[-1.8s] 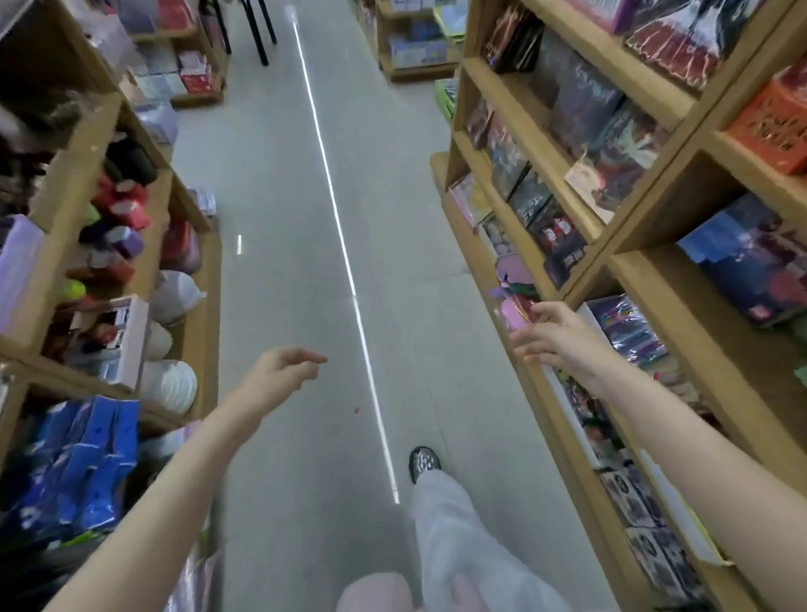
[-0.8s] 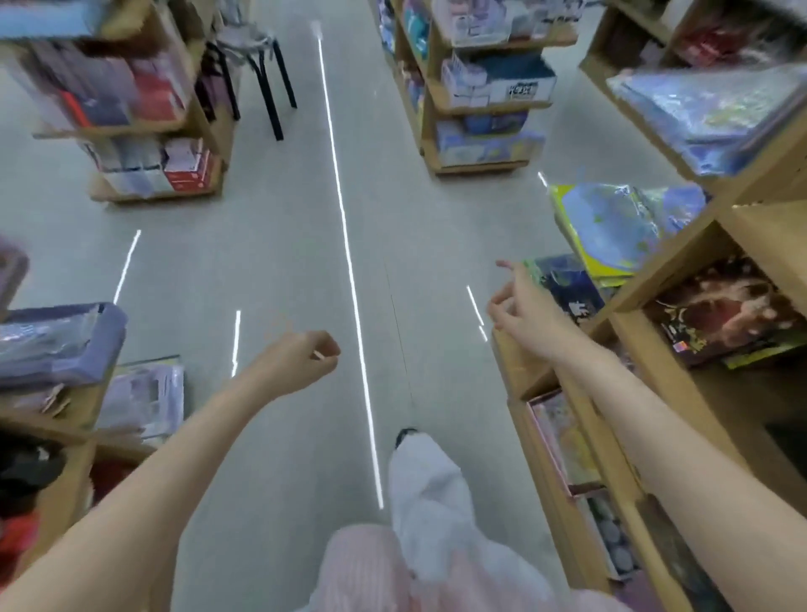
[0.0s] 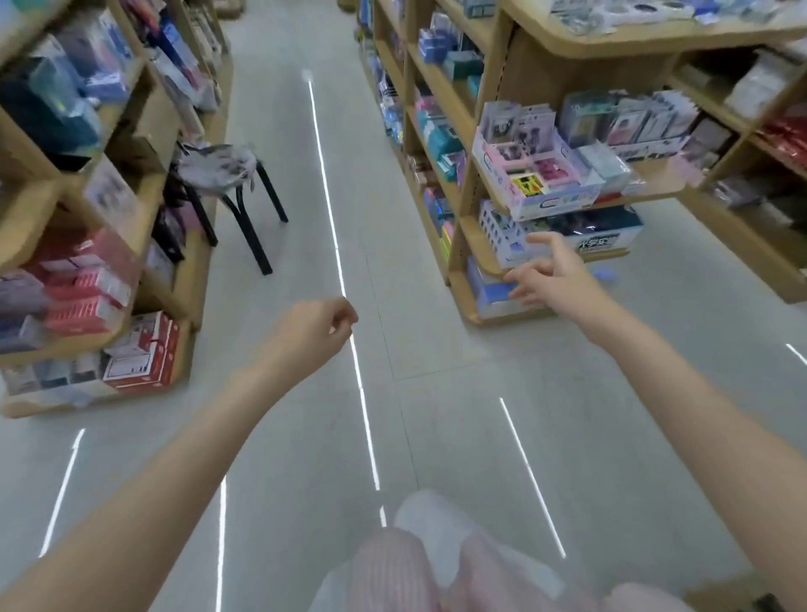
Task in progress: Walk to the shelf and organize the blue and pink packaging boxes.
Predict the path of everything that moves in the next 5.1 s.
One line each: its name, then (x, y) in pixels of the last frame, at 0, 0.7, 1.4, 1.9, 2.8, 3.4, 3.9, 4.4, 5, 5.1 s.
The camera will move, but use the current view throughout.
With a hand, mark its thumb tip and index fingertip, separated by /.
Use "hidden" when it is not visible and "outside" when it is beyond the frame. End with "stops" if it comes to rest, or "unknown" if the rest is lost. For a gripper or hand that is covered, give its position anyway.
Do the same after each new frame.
left hand: (341, 316)/(353, 318) (324, 46)/(334, 44) outside outside outside outside outside outside outside outside
right hand: (517, 273)/(522, 241) (410, 3)/outside outside outside outside outside outside outside outside outside

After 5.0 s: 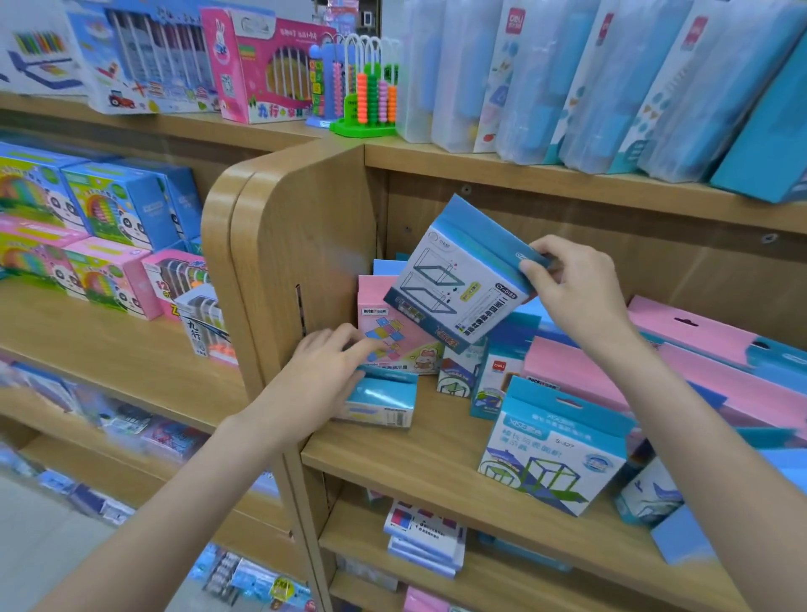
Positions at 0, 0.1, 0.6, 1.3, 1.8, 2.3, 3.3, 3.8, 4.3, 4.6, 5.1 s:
teal box with green cube drawing: (555, 448) (555, 448) (555, 448) (555, 448) (555, 448) (564, 457) (623, 479) (623, 479) (623, 479) (593, 473) (553, 485)
teal box with yellow and blue shapes: (376, 396) (373, 393) (374, 389) (426, 403) (454, 411) (456, 400) stops
teal box with parallelogram diagrams: (464, 275) (461, 280) (431, 359) (432, 329) stops
light blue box with colored squares: (719, 511) (719, 511) (719, 511) (719, 511) (747, 508) (746, 507) (737, 507) (780, 523) (780, 525) (767, 522) (719, 513)
left hand: (368, 365)/(389, 333) (360, 369)/(380, 339) (368, 347)/(386, 327) (423, 354)/(436, 343) (481, 407)/(493, 371) (500, 452)/(527, 410) (680, 512)/(699, 451) (766, 515)/(750, 453) (691, 502)/(689, 440) (567, 465)/(570, 400) (534, 481)/(547, 433)
right hand: (523, 255)/(518, 260) (518, 263)/(513, 273) (478, 327)/(463, 323) (691, 407)/(678, 404) outside/(776, 437) (788, 452)/(773, 450) outside outside outside (783, 519)/(780, 417) (737, 494)/(721, 423)

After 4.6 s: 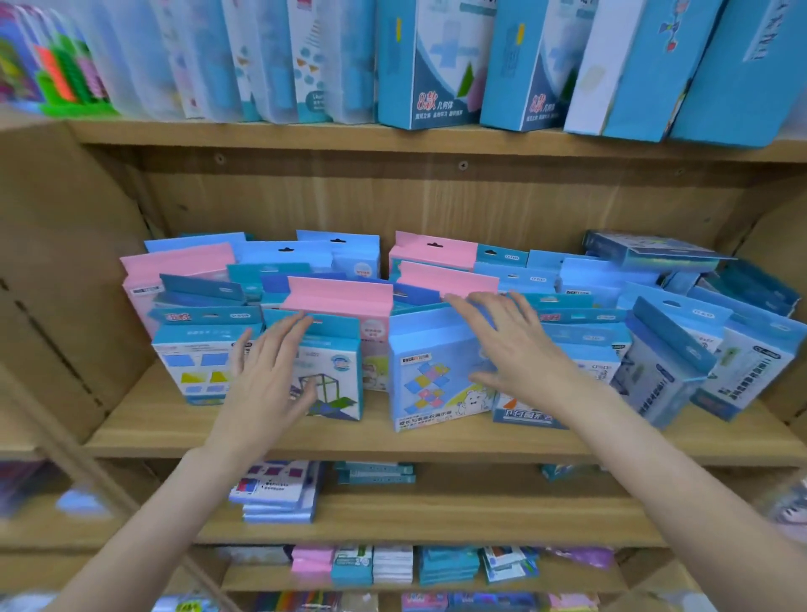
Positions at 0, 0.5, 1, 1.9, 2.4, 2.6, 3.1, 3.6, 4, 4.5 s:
teal box with green cube drawing: (318, 371) (287, 391) (139, 397) (141, 367) stops
light blue box with colored squares: (441, 370) (421, 376) (405, 373) (357, 372) (356, 378) (382, 378) (430, 371) (455, 377) stops
pink box with colored squares: (445, 281) (445, 281) (445, 281) (445, 281) (443, 284) (444, 282) (476, 180) (291, 296) (305, 312) (311, 357)
left hand: (317, 376)/(307, 321) (279, 394)/(290, 352) (142, 401)/(148, 358) (220, 369)/(224, 310) (317, 353)/(329, 300) (345, 350)/(354, 302) (384, 351)/(379, 294) (185, 339)/(186, 299) (222, 366)/(221, 325) (222, 366)/(221, 332)
right hand: (469, 368)/(446, 292) (435, 359)/(424, 310) (366, 373)/(344, 293) (334, 372)/(353, 305) (469, 282)/(461, 267) (473, 266)/(465, 272) (534, 137)/(532, 134) (324, 255)/(331, 257) (326, 261)/(333, 260) (327, 311)/(331, 298)

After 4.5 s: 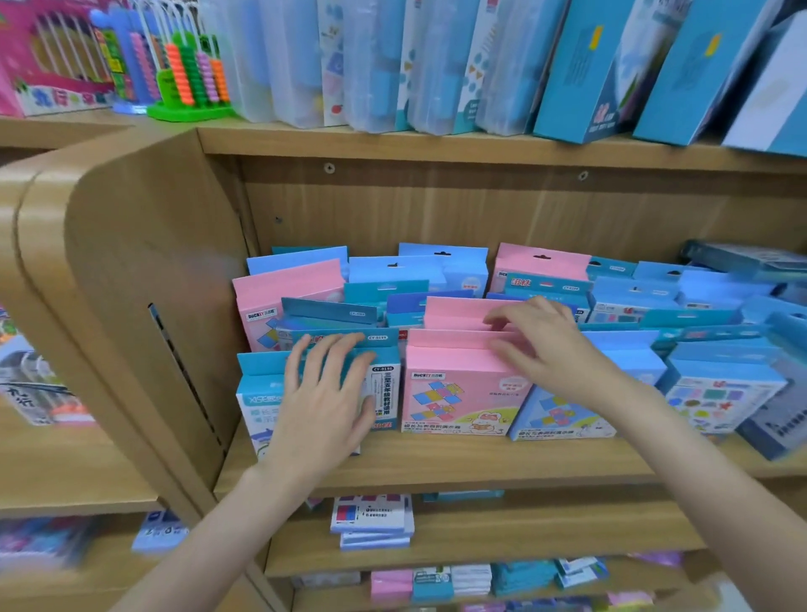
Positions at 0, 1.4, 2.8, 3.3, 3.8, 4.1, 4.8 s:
pink box with colored squares: (464, 315) (500, 350) (492, 347) (454, 339) stops
pink box with colored squares: (464, 385) (477, 395) (473, 398) (454, 399) stops
pink box with colored squares: (540, 264) (544, 264) (495, 271) (489, 304) (451, 311) stops
pink box with colored squares: (284, 298) (284, 298) (284, 298) (284, 298) (290, 291) (287, 280) (540, 359)
left hand: (367, 398)/(363, 361) (486, 394)/(499, 307) (458, 404)/(454, 345) (453, 393)/(444, 324) (331, 405)/(303, 341) (307, 409)/(296, 349) (361, 421)/(338, 335)
right hand: (491, 337)/(484, 322) (571, 255)/(555, 258) (496, 235)/(480, 235) (487, 288)/(478, 289) (326, 262)/(308, 251) (314, 233)/(313, 233) (583, 289)/(583, 291)

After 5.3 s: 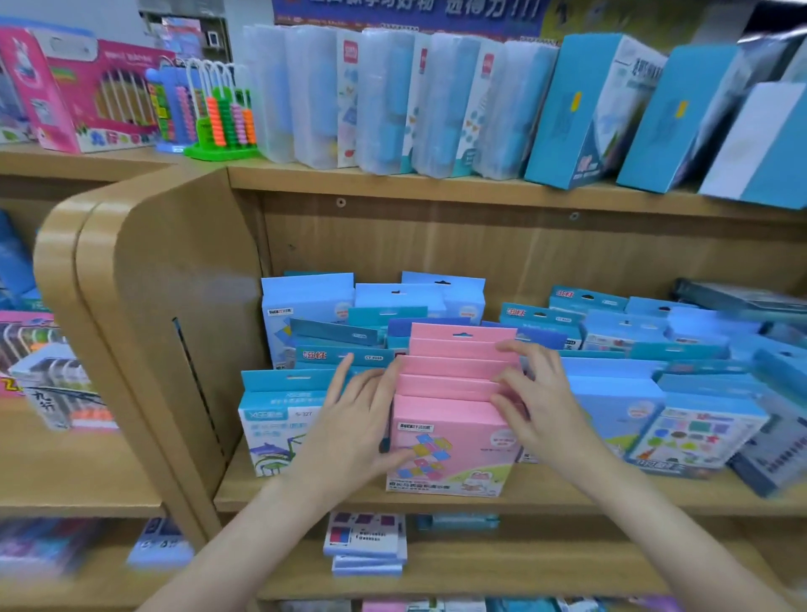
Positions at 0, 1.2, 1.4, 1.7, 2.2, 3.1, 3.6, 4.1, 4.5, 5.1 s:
teal box with green cube drawing: (288, 424) (288, 424) (288, 424) (288, 424) (288, 424) (300, 430) (266, 430) (260, 442) stops
teal box with yellow and blue shapes: (340, 361) (340, 361) (340, 361) (340, 361) (340, 361) (365, 408) (297, 375) (273, 384) (279, 385) (240, 367)
pink box with colored squares: (454, 368) (479, 346) stops
pink box with colored squares: (451, 389) (486, 365) stops
pink box with colored squares: (451, 444) (478, 432) stops
teal window box with dark blue tab: (401, 334) (401, 334) (401, 334) (401, 334) (432, 293) (448, 307) (418, 325) (350, 368) (365, 386) (376, 439)
left hand: (425, 457)/(400, 358) (442, 424)/(416, 363) (450, 431)/(428, 361) (436, 425)/(433, 359) (434, 426)/(429, 363) (323, 421)/(355, 335) (274, 426)/(282, 334) (259, 425)/(264, 338) (252, 425)/(259, 348) (357, 435)/(361, 373)
right hand: (491, 391)/(494, 390) (485, 307)/(474, 301) (458, 305)/(448, 306) (460, 265)/(452, 271) (454, 249)/(451, 253) (498, 237)/(497, 249) (458, 245)/(453, 255) (382, 275)/(379, 291) (396, 308)/(393, 320) (408, 378)/(403, 378)

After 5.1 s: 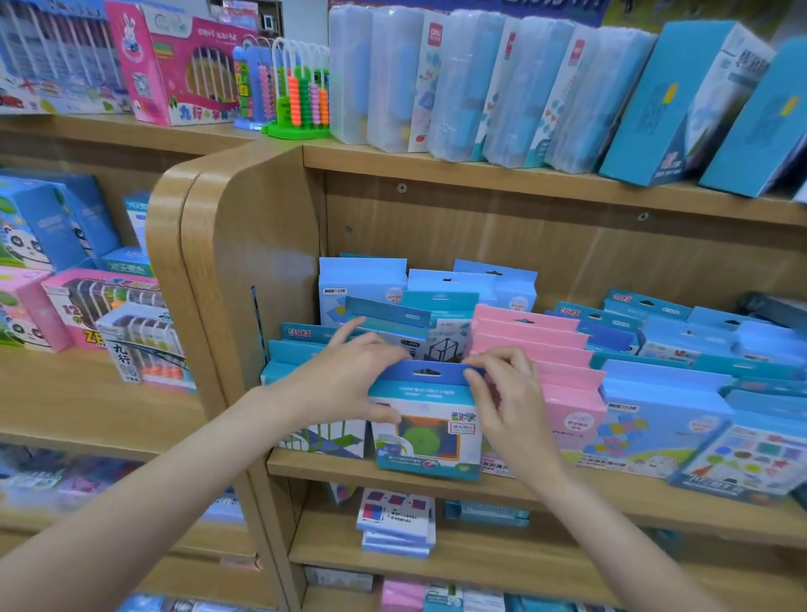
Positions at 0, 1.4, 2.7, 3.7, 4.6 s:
teal box with green cube drawing: (318, 416) (318, 416) (331, 403) (327, 418) (339, 403)
teal box with parallelogram diagrams: (388, 322) (388, 322) (418, 286) (376, 305) (399, 323)
pink box with colored squares: (555, 416) (525, 428) (534, 423) stops
teal window box with dark blue tab: (426, 423) (422, 411) (424, 403) stops
left hand: (412, 416)/(416, 358) (414, 407)/(407, 357) (330, 345)/(349, 312) (300, 463)/(321, 395) (323, 418)/(341, 344)
right hand: (468, 365)/(460, 365) (511, 441)/(515, 353) (446, 244)/(446, 253) (404, 278)/(406, 285) (421, 307)/(421, 309)

